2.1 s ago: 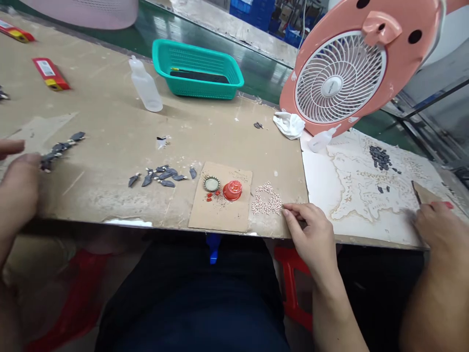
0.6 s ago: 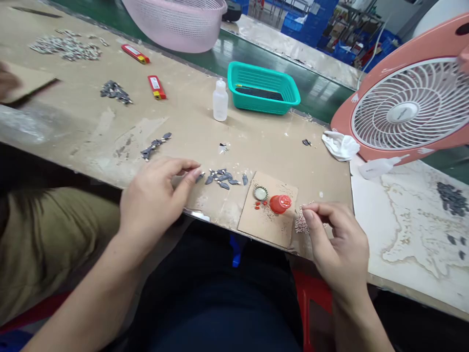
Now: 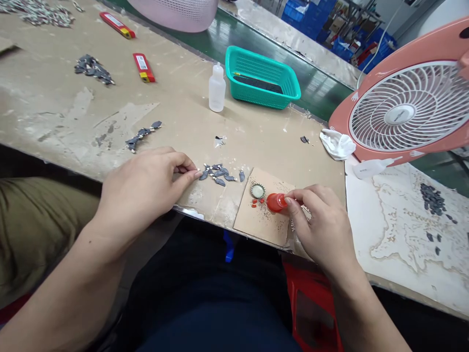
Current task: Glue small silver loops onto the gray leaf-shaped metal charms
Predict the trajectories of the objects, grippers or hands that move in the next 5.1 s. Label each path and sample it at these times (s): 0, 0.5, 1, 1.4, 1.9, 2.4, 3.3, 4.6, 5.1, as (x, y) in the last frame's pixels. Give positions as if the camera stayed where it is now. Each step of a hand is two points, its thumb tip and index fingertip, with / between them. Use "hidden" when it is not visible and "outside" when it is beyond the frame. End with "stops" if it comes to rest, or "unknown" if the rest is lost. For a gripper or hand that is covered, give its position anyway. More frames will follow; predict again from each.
gray leaf-shaped charm: (194, 179) (197, 184) (288, 255) (286, 256) (283, 255) (280, 257) (269, 267) (271, 283) (206, 199)
small silver loop: (285, 199) (308, 210) (305, 254) (298, 255) (294, 254) (290, 256) hidden hidden hidden
left hand: (197, 171)/(192, 175) (198, 188)/(198, 180) (287, 260)/(295, 252) (292, 264)/(300, 257) (289, 264)/(301, 257) (287, 263)/(299, 262) (276, 267)/(280, 277) (287, 284)/(289, 293) unknown
right hand: (291, 200)/(287, 201) (314, 210)/(307, 211) (314, 254)/(311, 257) (302, 259)/(304, 261) (298, 257)/(298, 257) (295, 258)/(293, 262) (286, 270)/(283, 271) (296, 283)/(293, 287) (320, 248)/(320, 242)

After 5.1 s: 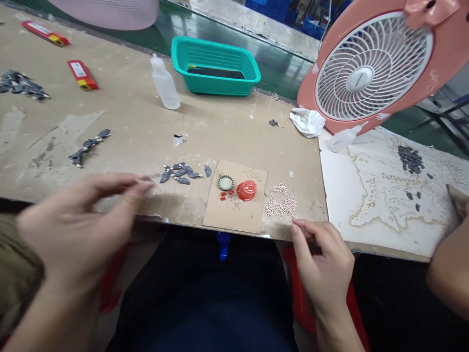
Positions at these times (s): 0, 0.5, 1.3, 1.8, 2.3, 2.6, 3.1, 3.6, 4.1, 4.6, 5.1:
gray leaf-shaped charm: (169, 205) (103, 145) stops
gray leaf-shaped charm: (165, 176) (165, 176) (165, 176) (165, 176) (165, 176) (166, 181) (169, 191) (173, 205) (224, 241) (221, 243) (218, 242)
small silver loop: hidden hidden (255, 253) (239, 242) (237, 237) (256, 197) (248, 191) (252, 198) (245, 238) (236, 238) (233, 236)
right hand: (293, 231)/(292, 225) (298, 227)/(294, 228) (263, 262)/(259, 257) (249, 243)/(238, 243) (247, 238)/(240, 240) (262, 199)/(257, 198) (255, 194)/(254, 198) (256, 199)/(254, 205) (251, 241)/(246, 243) (245, 242)/(239, 243) (243, 239)/(237, 239)

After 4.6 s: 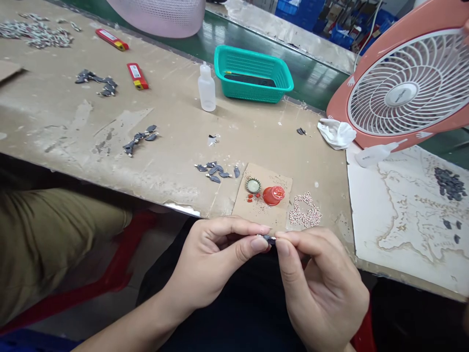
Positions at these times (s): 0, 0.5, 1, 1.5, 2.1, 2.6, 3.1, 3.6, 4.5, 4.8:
gray leaf-shaped charm: (267, 240) (266, 238) (264, 238) (264, 242) (266, 243) (223, 208) (189, 179) (160, 155) stops
small silver loop: hidden hidden hidden hidden hidden hidden hidden (306, 257) (269, 249) (282, 201)
left hand: (271, 243)/(274, 234) (269, 240)/(272, 231) (263, 241)/(271, 235) (264, 243)/(273, 244) (265, 246)/(277, 246) unknown
right hand: (281, 243)/(279, 242) (278, 240)/(276, 239) (275, 239)/(270, 241) (276, 246)/(267, 248) (276, 247)/(270, 250) (321, 230)/(319, 227) (319, 227)/(317, 230) (306, 262)/(307, 264) (276, 247)/(274, 255) (289, 203)/(286, 204)

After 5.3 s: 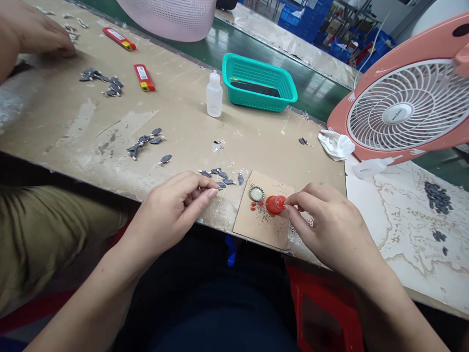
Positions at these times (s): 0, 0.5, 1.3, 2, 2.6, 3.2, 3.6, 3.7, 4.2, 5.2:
gray leaf-shaped charm: hidden (224, 204) (273, 251) (272, 250) (270, 251) (271, 253) (272, 263) (273, 263) (233, 210) (168, 156)
small silver loop: (283, 205) (287, 205) (283, 250) (278, 250) hidden hidden hidden hidden hidden hidden
left hand: (214, 192)/(214, 191) (216, 201)/(216, 202) (278, 248)/(272, 250) (277, 249)/(280, 250) (275, 252)/(278, 255) (274, 257)/(277, 260) (271, 261)/(276, 272) (271, 264)/(276, 272) (221, 218)/(233, 212) (164, 161)/(159, 146)
right hand: (290, 205)/(289, 211) (291, 207)/(289, 210) (285, 254)/(285, 257) (285, 256)/(283, 255) (282, 256)/(279, 263) (285, 261)/(286, 262) (286, 270)/(281, 267) (286, 271)/(283, 266) (318, 242)/(316, 242) (329, 233)/(322, 231)

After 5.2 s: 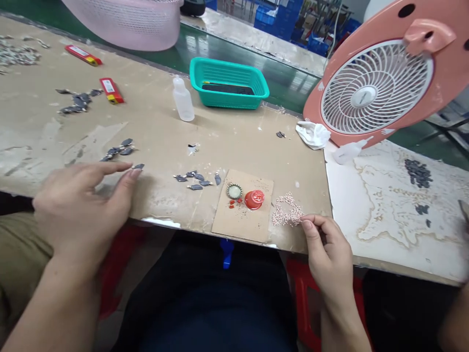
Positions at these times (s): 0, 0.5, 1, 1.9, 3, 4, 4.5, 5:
gray leaf-shaped charm: (196, 187) (196, 187) (196, 187) hidden (175, 203) (241, 252) (238, 248) (241, 245)
small silver loop: hidden (288, 249) (269, 250) (269, 223) (258, 200) (248, 249) hidden hidden
left hand: (131, 172)/(126, 158) (279, 250)/(281, 261) (272, 248)/(267, 264) (206, 205)/(210, 202) (173, 204)/(183, 200) (246, 247)/(245, 249) (245, 246)/(242, 247) (248, 248)/(244, 251)
right hand: (307, 223)/(302, 222) (290, 248)/(287, 250) (273, 254)/(269, 250) (272, 226)/(272, 231) (261, 200)/(263, 208) (253, 253)/(248, 257) (249, 249)/(243, 252) (250, 247)/(246, 254)

